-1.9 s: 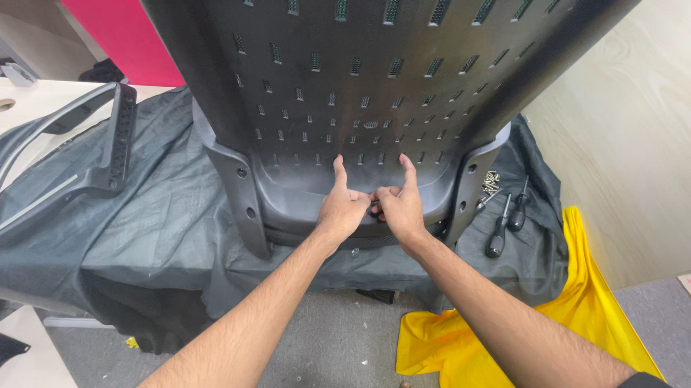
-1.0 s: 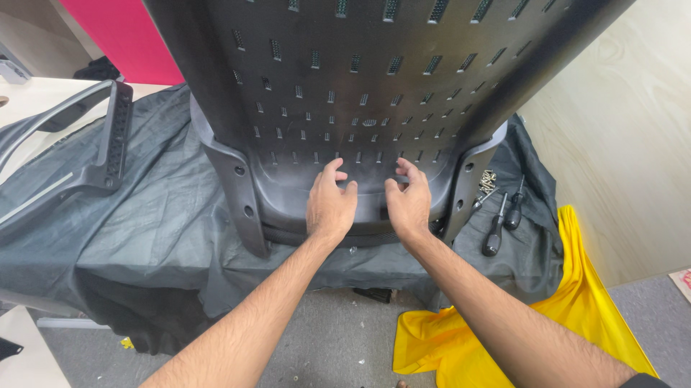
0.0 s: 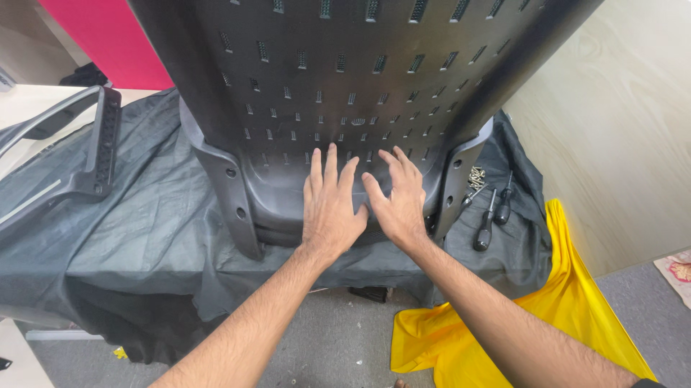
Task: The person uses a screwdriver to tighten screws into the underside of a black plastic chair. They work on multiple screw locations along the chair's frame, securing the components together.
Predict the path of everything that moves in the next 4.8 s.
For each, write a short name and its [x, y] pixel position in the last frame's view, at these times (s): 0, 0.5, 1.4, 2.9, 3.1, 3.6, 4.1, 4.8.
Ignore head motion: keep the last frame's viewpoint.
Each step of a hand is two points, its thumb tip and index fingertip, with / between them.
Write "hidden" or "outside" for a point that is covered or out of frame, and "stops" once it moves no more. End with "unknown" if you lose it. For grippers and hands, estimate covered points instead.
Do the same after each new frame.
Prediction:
black-handled screwdriver: [487, 224] [487, 224] [482, 210] [459, 260] [420, 267] [270, 270] [204, 267] [201, 258]
left hand: [362, 206]/[352, 157] [388, 209]/[385, 183] [453, 225]/[449, 231] [434, 225]/[438, 227] [399, 229]/[404, 232] [247, 223]/[258, 225] [208, 197]/[191, 166] [208, 161]/[211, 171]
right hand: [365, 179]/[382, 152] [397, 182]/[396, 175] [468, 222]/[473, 234] [443, 251]/[432, 257] [414, 248]/[397, 266] [279, 250]/[262, 265] [216, 245]/[210, 260] [215, 241]/[207, 257]

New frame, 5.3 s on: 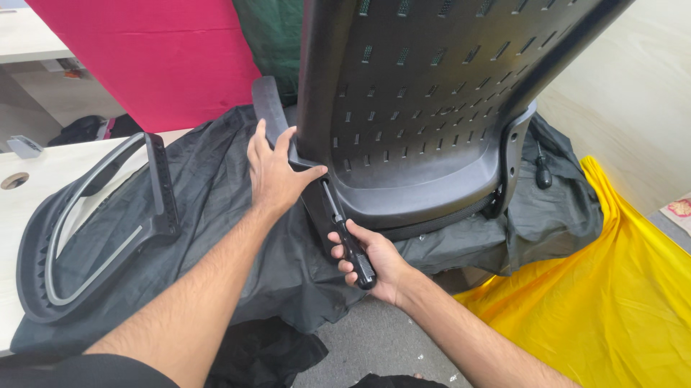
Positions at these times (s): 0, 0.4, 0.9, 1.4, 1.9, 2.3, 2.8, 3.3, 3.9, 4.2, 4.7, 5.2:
left hand: [324, 173]/[291, 127] [308, 193]/[299, 148] [313, 192]/[296, 144] [312, 193]/[298, 145] [312, 192]/[297, 140] [312, 191]/[295, 139] [312, 191]/[296, 137] [311, 190]/[297, 136] [307, 190]/[302, 133] [305, 190]/[303, 140] stops
right hand: [352, 221]/[335, 239] [349, 217]/[332, 234] [334, 223]/[334, 240] [343, 216]/[329, 226] [341, 216]/[331, 241] [329, 222]/[335, 238] [338, 219]/[334, 234] [335, 223]/[337, 236] [332, 224]/[333, 240] [341, 223]/[326, 238] stops

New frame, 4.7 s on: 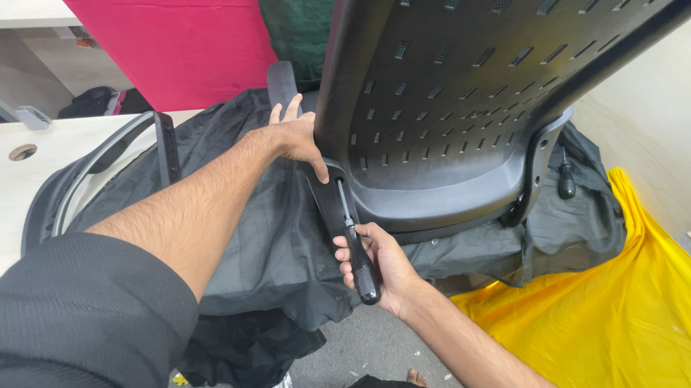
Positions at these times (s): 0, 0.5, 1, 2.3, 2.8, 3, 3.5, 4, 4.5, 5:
left hand: [320, 187]/[323, 135] [321, 187]/[320, 134] [323, 187]/[321, 131] [328, 187]/[307, 134] [327, 189]/[308, 134] [327, 189]/[313, 135] [327, 190]/[311, 132] [326, 189]/[310, 134] [328, 189]/[312, 131] [327, 188]/[317, 135]

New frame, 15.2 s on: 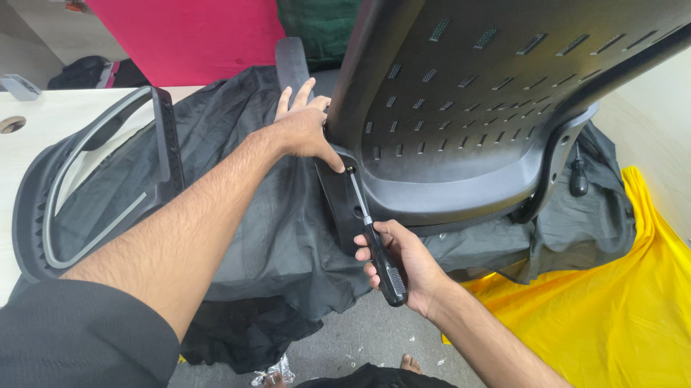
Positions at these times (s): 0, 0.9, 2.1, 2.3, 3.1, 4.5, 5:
left hand: [337, 177]/[334, 121] [358, 184]/[352, 193] [356, 183]/[355, 187] [353, 184]/[357, 189] [351, 184]/[353, 190] [341, 156]/[335, 154] [343, 162]/[336, 158]
right hand: [377, 223]/[359, 241] [361, 226]/[362, 238] [375, 222]/[352, 245] stops

